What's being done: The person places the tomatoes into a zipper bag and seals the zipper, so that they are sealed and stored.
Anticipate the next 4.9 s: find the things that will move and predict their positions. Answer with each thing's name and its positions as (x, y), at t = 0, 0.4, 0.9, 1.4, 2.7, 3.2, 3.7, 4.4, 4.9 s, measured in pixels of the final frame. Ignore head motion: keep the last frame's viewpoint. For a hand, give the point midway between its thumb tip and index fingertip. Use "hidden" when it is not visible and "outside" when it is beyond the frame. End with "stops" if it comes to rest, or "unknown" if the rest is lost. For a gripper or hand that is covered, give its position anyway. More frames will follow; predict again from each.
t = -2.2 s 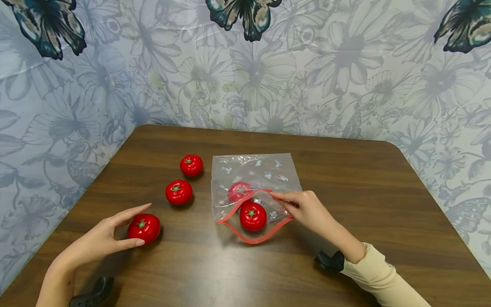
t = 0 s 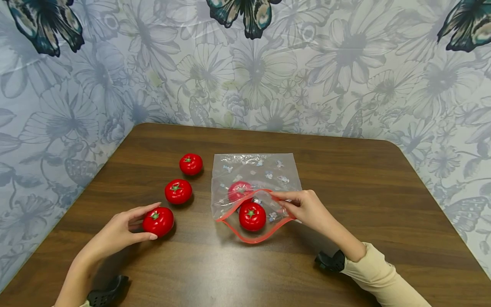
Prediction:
red tomato: (158, 222) (160, 219) (167, 213) (194, 206) (248, 233) (249, 240) (249, 245) (248, 242) (249, 232)
left hand: (156, 223) (157, 219) (163, 212) (191, 205) (248, 234) (251, 239) (251, 246) (248, 242) (249, 234)
right hand: (276, 202) (275, 202) (275, 202) (274, 206) (273, 209) (272, 210) stops

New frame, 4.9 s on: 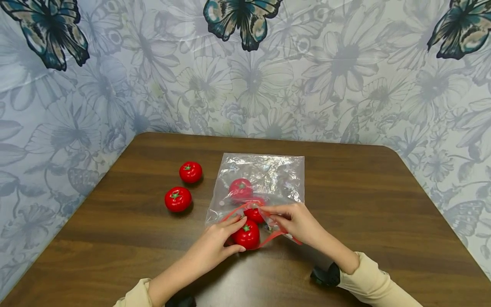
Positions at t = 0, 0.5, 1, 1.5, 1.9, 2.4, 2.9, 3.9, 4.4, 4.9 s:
red tomato: (245, 235) (246, 234) (248, 232) (252, 227) (254, 224) stops
left hand: (246, 236) (241, 235) (242, 234) (246, 229) (249, 225) (248, 223) (246, 224) (189, 194) (176, 191) (177, 198)

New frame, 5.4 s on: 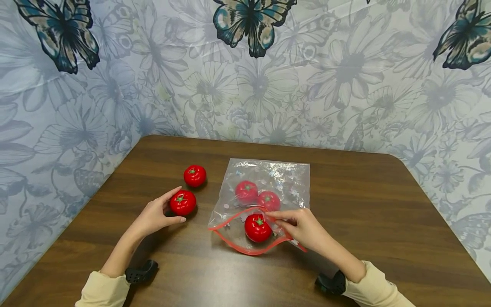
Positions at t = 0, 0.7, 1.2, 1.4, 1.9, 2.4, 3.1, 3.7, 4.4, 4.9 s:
red tomato: (183, 203) (181, 204) (184, 203) (185, 203) (190, 198) (201, 204) (234, 239) (241, 245) (242, 246) (247, 239)
left hand: (181, 205) (178, 206) (179, 205) (180, 205) (185, 201) (197, 206) (231, 238) (239, 246) (240, 248) (245, 239)

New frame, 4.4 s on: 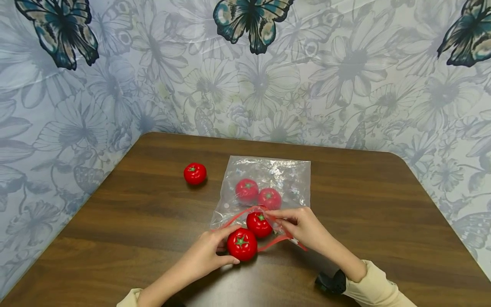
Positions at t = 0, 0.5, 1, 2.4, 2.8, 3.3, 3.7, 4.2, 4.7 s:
red tomato: (242, 245) (246, 239) (250, 235) (260, 224) (262, 224) (262, 224) (262, 219) stops
left hand: (240, 247) (245, 238) (243, 236) (255, 225) (256, 223) (253, 220) (221, 183) (196, 164) (194, 171)

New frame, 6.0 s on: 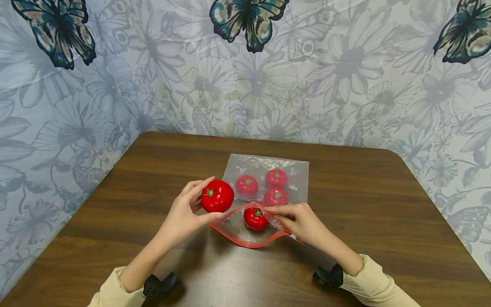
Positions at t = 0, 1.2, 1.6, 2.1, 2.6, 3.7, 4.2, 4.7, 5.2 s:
red tomato: (217, 197) (248, 237) (248, 239) (253, 234) (255, 231) (262, 226) (267, 224) stops
left hand: (219, 197) (248, 238) (247, 238) (251, 235) (248, 231) (254, 227) (259, 224) (255, 231) (220, 228)

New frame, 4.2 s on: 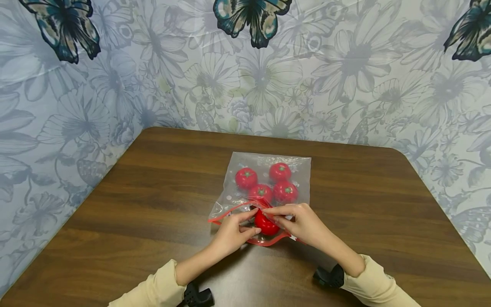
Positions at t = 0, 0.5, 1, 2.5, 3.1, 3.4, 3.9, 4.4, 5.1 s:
clear zipper bag with red seal: (265, 197) (265, 197) (265, 198) (266, 196) (265, 204) (263, 204) (264, 211) (255, 212) (242, 217)
red tomato: (285, 193) (285, 193) (285, 193) (285, 195) (285, 213) (285, 206) hidden hidden hidden
red tomato: (261, 196) (261, 196) (261, 196) (257, 196) (250, 211) (252, 211) hidden hidden hidden
red tomato: (280, 173) (280, 173) (280, 173) (281, 174) (280, 193) (283, 191) hidden hidden hidden
red tomato: (246, 178) (246, 178) (246, 178) (243, 179) (236, 194) (234, 201) hidden hidden hidden
left hand: (260, 222) (256, 228) (221, 224) (215, 217) (201, 219) (196, 209) (191, 195) (182, 196) (270, 214)
right hand: (269, 218) (268, 217) (268, 223) (309, 235) (319, 233) (335, 224) (337, 213) (321, 208) (284, 222)

